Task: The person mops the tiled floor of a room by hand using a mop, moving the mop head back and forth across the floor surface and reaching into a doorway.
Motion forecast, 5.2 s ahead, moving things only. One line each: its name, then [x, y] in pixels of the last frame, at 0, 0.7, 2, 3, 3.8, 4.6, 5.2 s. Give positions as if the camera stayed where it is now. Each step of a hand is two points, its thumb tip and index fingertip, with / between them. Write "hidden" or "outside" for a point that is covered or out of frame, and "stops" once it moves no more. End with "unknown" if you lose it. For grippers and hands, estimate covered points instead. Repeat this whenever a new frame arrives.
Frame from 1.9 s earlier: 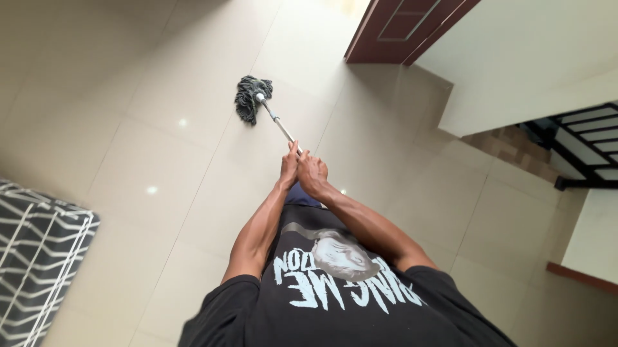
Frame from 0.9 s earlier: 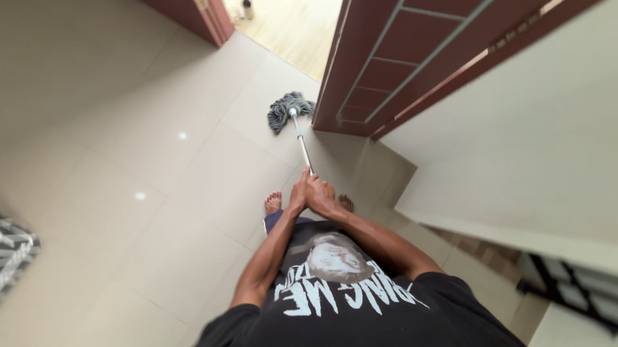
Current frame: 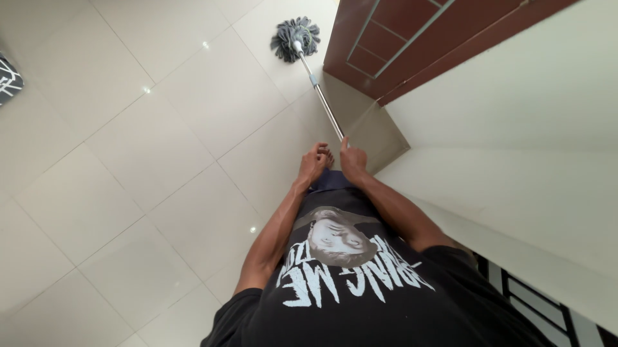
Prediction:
gray string mop with metal handle: [314, 81] [306, 122] [271, 136] [233, 96] [210, 127] [197, 178] [210, 173]
left hand: [324, 152]/[325, 144] [319, 180]/[321, 166] [292, 172]/[290, 162] [279, 180]/[280, 173] [262, 188]/[262, 182] [246, 208]/[232, 197] [251, 211]/[248, 200]
right hand: [344, 153]/[346, 135] [332, 187]/[333, 170] [318, 183]/[307, 166] [283, 142]/[285, 141] [269, 173]/[260, 156] [260, 215]/[247, 199] [267, 216]/[267, 214]

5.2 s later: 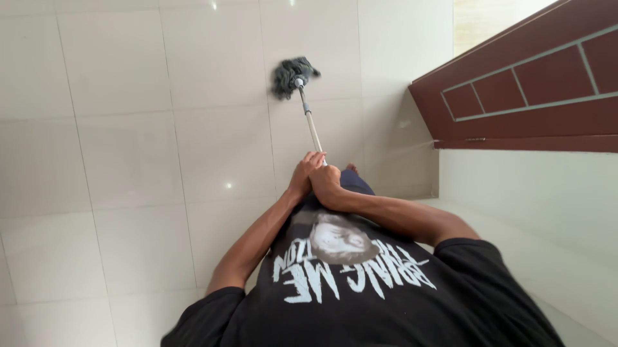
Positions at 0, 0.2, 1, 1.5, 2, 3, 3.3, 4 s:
gray string mop with metal handle: [306, 108] [306, 76] [341, 118] [362, 88] [370, 98] [380, 107] [367, 129] [323, 126]
left hand: [320, 163]/[323, 153] [319, 144]/[320, 130] [321, 168]/[326, 164] [336, 169]/[340, 164] [363, 176]/[371, 159] [375, 169]/[385, 164] [373, 189]/[382, 186] [332, 176]/[337, 170]
right hand: [322, 178]/[321, 176] [320, 156]/[320, 145] [350, 190]/[352, 173] [388, 182]/[379, 183] [379, 168]/[387, 163] [367, 172]/[367, 172] [367, 200]/[366, 201] [322, 180]/[323, 175]

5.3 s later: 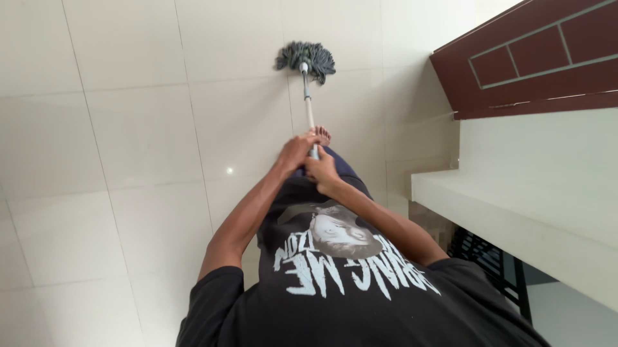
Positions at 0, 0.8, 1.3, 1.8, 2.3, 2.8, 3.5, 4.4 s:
gray string mop with metal handle: [307, 93] [300, 22] [321, 1] [295, 6] outside outside [235, 22] [249, 31]
left hand: [315, 147]/[323, 140] [313, 99]/[314, 91] [316, 85]/[318, 83] [306, 83]/[308, 80] [276, 80]/[278, 76] [253, 86]/[255, 58] [243, 98]/[255, 84] [260, 98]/[267, 95]
right hand: [305, 160]/[311, 145] [320, 100]/[325, 94] [364, 93]/[365, 101] [320, 88]/[324, 79] [297, 89]/[301, 66] [279, 86]/[283, 64] [254, 115]/[263, 92] [269, 115]/[271, 114]

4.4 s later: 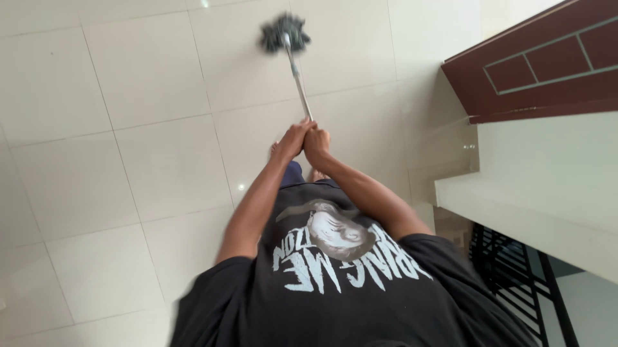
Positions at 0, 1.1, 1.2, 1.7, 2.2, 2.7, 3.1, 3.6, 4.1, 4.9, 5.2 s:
gray string mop with metal handle: [295, 70] [307, 114] [304, 105] [293, 107] [289, 125] [277, 130] [259, 147] [251, 125] [226, 91] [180, 61] [172, 58]
left hand: [311, 132]/[317, 128] [327, 176]/[332, 170] [327, 169]/[332, 164] [308, 168]/[313, 166] [294, 186]/[300, 180] [279, 194]/[286, 188] [270, 209]/[277, 203] [269, 184]/[275, 179] [253, 146]/[258, 149] [180, 166]/[184, 163] [168, 158]/[173, 157]
right hand: [312, 143]/[313, 142] [325, 182]/[327, 176] [324, 176]/[326, 173] [311, 177]/[312, 177] [298, 192]/[300, 184] [284, 191]/[287, 185] [279, 208]/[282, 203] [276, 188]/[278, 186] [266, 162]/[266, 159] [240, 151]/[245, 154] [209, 118]/[217, 116]

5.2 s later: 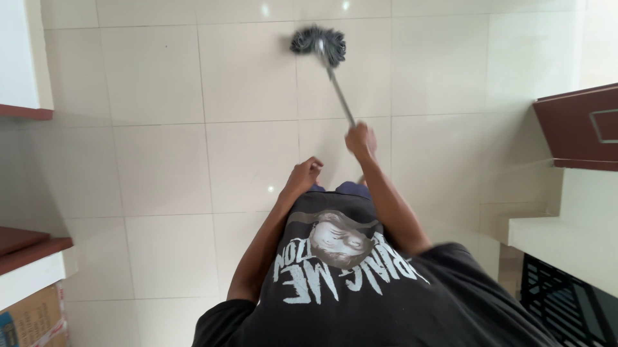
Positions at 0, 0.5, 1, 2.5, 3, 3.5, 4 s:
gray string mop with metal handle: [331, 74] [309, 106] [314, 112] [319, 184] [288, 183] [271, 159] [268, 143]
left hand: [319, 168]/[320, 167] [316, 166]/[316, 164] [322, 181]/[320, 161] [321, 240]/[321, 227] [289, 234]/[293, 220] [257, 222]/[266, 206] [239, 219]/[249, 201]
right hand: [351, 133]/[355, 133] [316, 167]/[318, 156] [328, 186]/[331, 162] [320, 238]/[328, 226] [289, 246]/[296, 233] [268, 226]/[277, 209] [258, 213]/[269, 196]

